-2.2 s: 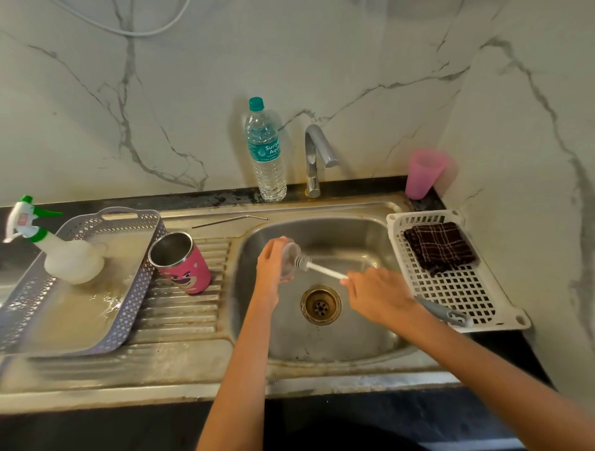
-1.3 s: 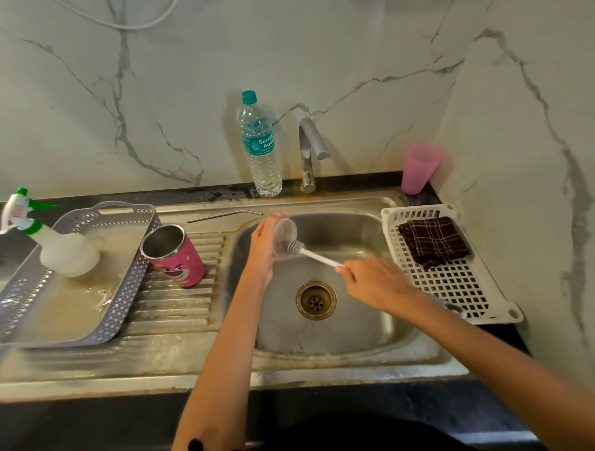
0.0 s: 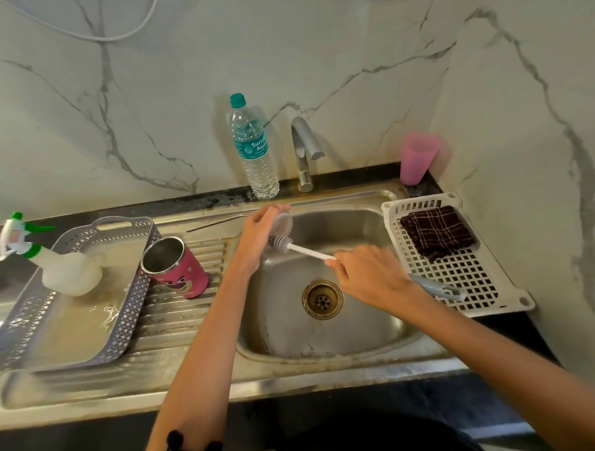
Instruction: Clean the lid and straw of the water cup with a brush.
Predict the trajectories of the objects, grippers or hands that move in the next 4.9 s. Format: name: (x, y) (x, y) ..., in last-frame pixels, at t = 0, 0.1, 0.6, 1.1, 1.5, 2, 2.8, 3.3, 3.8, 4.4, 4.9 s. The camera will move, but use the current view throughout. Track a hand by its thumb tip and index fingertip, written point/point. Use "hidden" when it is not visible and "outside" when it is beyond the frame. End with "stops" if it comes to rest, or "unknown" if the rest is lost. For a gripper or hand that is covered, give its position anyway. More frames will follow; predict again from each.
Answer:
clear round plastic lid: (280, 228) (278, 227) (280, 226) (279, 222) (270, 230) (271, 229) (263, 229) (279, 230) (266, 222) (267, 227) (269, 231)
white bottle brush with grey handle: (333, 259) (329, 254) (332, 253) (332, 256) (326, 262) (315, 261) (322, 265) (321, 254) (310, 251) (305, 236) (312, 233)
left hand: (282, 210)/(291, 210) (277, 206)/(288, 207) (276, 205)/(287, 204) (275, 201)/(284, 203) (258, 210)/(277, 219) (254, 211)/(274, 219) (254, 212)/(277, 217) (264, 213)/(289, 218) (249, 207)/(265, 206) (256, 214)/(257, 205) (260, 212)/(271, 214)
right hand: (329, 254)/(337, 262) (326, 248)/(332, 260) (328, 249)/(340, 267) (332, 255)/(345, 280) (323, 261)/(337, 288) (312, 262)/(322, 281) (320, 265)/(328, 281) (316, 254)/(326, 266) (307, 250)/(318, 273) (302, 233)/(310, 256) (310, 231)/(321, 255)

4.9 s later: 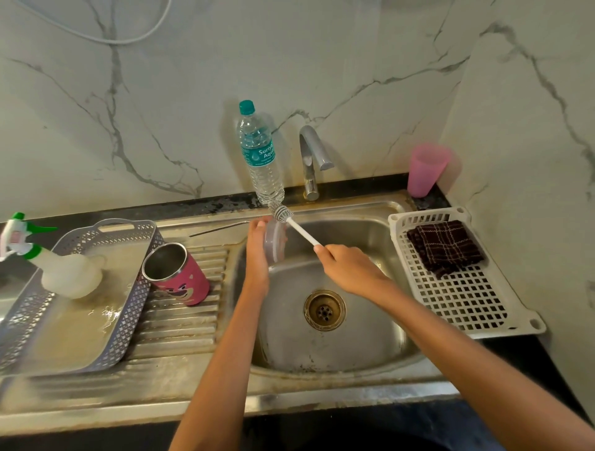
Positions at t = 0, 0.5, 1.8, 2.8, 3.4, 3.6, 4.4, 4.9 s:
clear round plastic lid: (274, 240) (252, 235) (265, 224) (269, 234) (267, 246) (268, 246) (285, 244) (295, 247)
white bottle brush with grey handle: (319, 245) (314, 258) (312, 268) (322, 262) (331, 258) (334, 263) (355, 270) (342, 276)
left hand: (266, 221)/(277, 223) (235, 224)/(257, 218) (241, 208)/(268, 213) (258, 211)/(282, 216) (266, 225)/(281, 231) (263, 223)/(281, 231) (278, 229)/(281, 234) (274, 235)/(287, 239)
right hand: (317, 243)/(327, 268) (310, 256)/(322, 282) (308, 269)/(316, 279) (319, 260)/(329, 281) (325, 254)/(335, 264) (328, 260)/(338, 273) (353, 268)/(356, 282) (336, 274)/(345, 289)

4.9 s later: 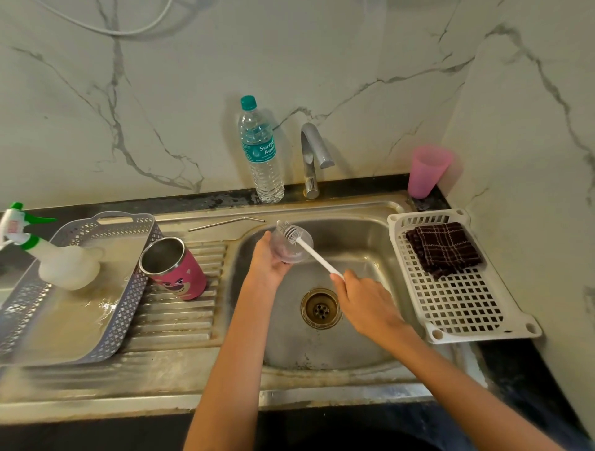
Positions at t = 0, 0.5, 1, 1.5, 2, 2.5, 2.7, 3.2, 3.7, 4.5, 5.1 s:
clear round plastic lid: (293, 245) (262, 230) (294, 235) (281, 224) (293, 229) (288, 230) (283, 227) (277, 222) (280, 236) (265, 214) (263, 217)
white bottle brush with grey handle: (339, 275) (326, 277) (330, 260) (332, 269) (331, 258) (326, 259) (325, 265) (319, 259) (324, 254) (322, 263) (318, 264)
left hand: (272, 232)/(285, 236) (250, 220)/(258, 220) (278, 221)/(288, 226) (264, 212)/(275, 214) (284, 213)/(294, 220) (278, 213)/(289, 221) (262, 204)/(289, 211) (256, 204)/(281, 209) (262, 210)/(267, 219) (232, 218)/(258, 209) (242, 215)/(258, 208)
right hand: (333, 272)/(341, 288) (321, 272)/(330, 287) (326, 256)/(332, 276) (327, 267)/(334, 287) (327, 252)/(332, 271) (322, 255)/(328, 266) (320, 260)/(326, 273) (315, 258)/(321, 269) (319, 251)/(329, 272) (317, 262)/(325, 288) (313, 261)/(320, 280)

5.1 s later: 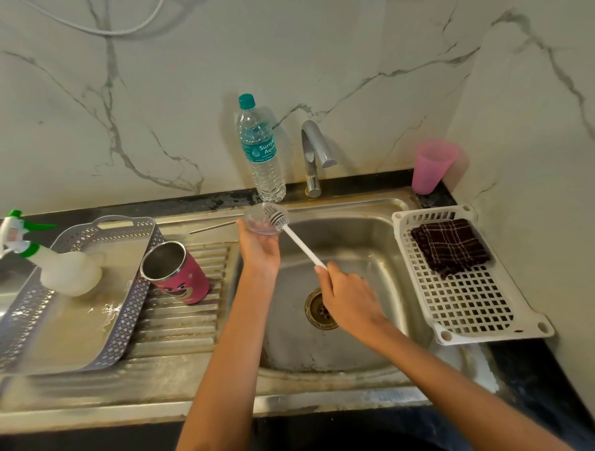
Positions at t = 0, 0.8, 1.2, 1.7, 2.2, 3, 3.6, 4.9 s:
clear round plastic lid: (265, 219) (272, 237) (278, 240) (272, 231) (294, 241) (275, 256) (227, 224) (208, 240)
white bottle brush with grey handle: (323, 266) (325, 267) (324, 260) (322, 271) (326, 274) (321, 286) (324, 270) (317, 259)
left hand: (244, 217)/(259, 209) (253, 228)/(270, 224) (257, 228)/(276, 225) (256, 216)/(277, 218) (273, 233)/(284, 231) (247, 248)/(264, 247) (237, 220)/(236, 232) (235, 223)/(235, 209)
right hand: (318, 264)/(324, 282) (321, 266)/(331, 290) (321, 258)/(332, 284) (318, 269)/(329, 291) (320, 273)/(331, 285) (317, 285)/(326, 307) (320, 268)/(329, 292) (313, 257)/(323, 278)

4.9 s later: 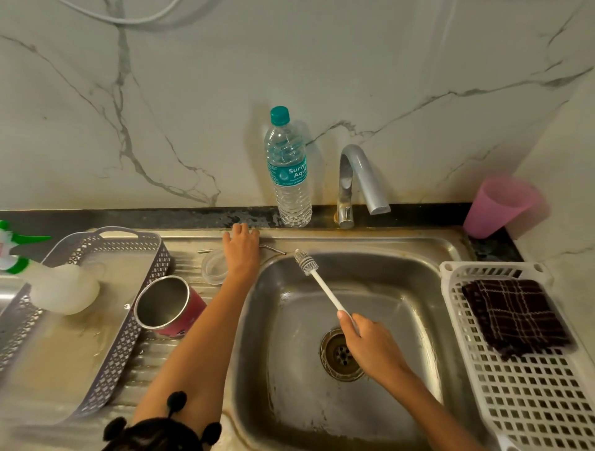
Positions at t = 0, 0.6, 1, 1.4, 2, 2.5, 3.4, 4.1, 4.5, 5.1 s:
white bottle brush with grey handle: (345, 313) (362, 324) (386, 350) (359, 376) (339, 359) (328, 377) (336, 356) (342, 354) (334, 351) (329, 354)
bent metal straw: (242, 248) (263, 252) (296, 298) (285, 309) (285, 331) (282, 302) (282, 287) (278, 285) (277, 285) (272, 280)
left hand: (251, 247)/(252, 230) (267, 251)/(275, 236) (292, 297)/(301, 293) (281, 311)/(291, 309) (286, 310)/(287, 307) (276, 297)/(267, 304) (280, 284)/(272, 290) (279, 283)/(271, 287) stops
right hand: (340, 311)/(351, 339) (349, 319)/(351, 327) (380, 354)/(386, 356) (355, 379)/(367, 386) (333, 361)/(341, 382) (324, 378)/(328, 396) (332, 358)/(336, 368) (334, 353)/(337, 365) (331, 354)/(333, 366) (330, 354)/(331, 372)

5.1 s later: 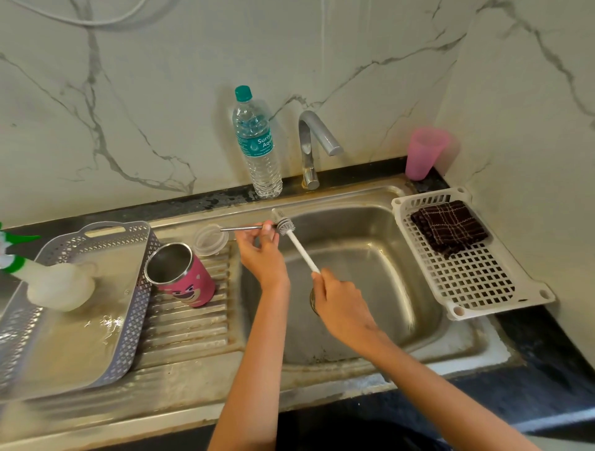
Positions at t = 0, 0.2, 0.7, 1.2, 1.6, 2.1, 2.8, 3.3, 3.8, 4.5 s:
white bottle brush with grey handle: (317, 272) (322, 265) (330, 262) (336, 259) (341, 257) (343, 253) (344, 249) (351, 240) (334, 257) (354, 236)
bent metal straw: (261, 227) (261, 230) (262, 227) (244, 221) (274, 252) (277, 249) (270, 246) (277, 245) (265, 260) (265, 253)
left hand: (267, 226)/(263, 228) (267, 228)/(263, 229) (266, 225)/(261, 226) (239, 217)/(241, 218) (265, 225)/(271, 217) (273, 239)/(284, 239) (270, 240)/(280, 239) (275, 240)/(280, 237) (272, 245)/(277, 241) (272, 245)/(276, 241)
right hand: (318, 270)/(321, 286) (319, 265)/(322, 280) (326, 261)/(329, 274) (335, 258)/(339, 277) (338, 258)/(345, 271) (341, 251)/(346, 258) (341, 250)/(347, 259) (347, 240)/(354, 249) (332, 255)/(339, 257) (353, 235)/(357, 249)

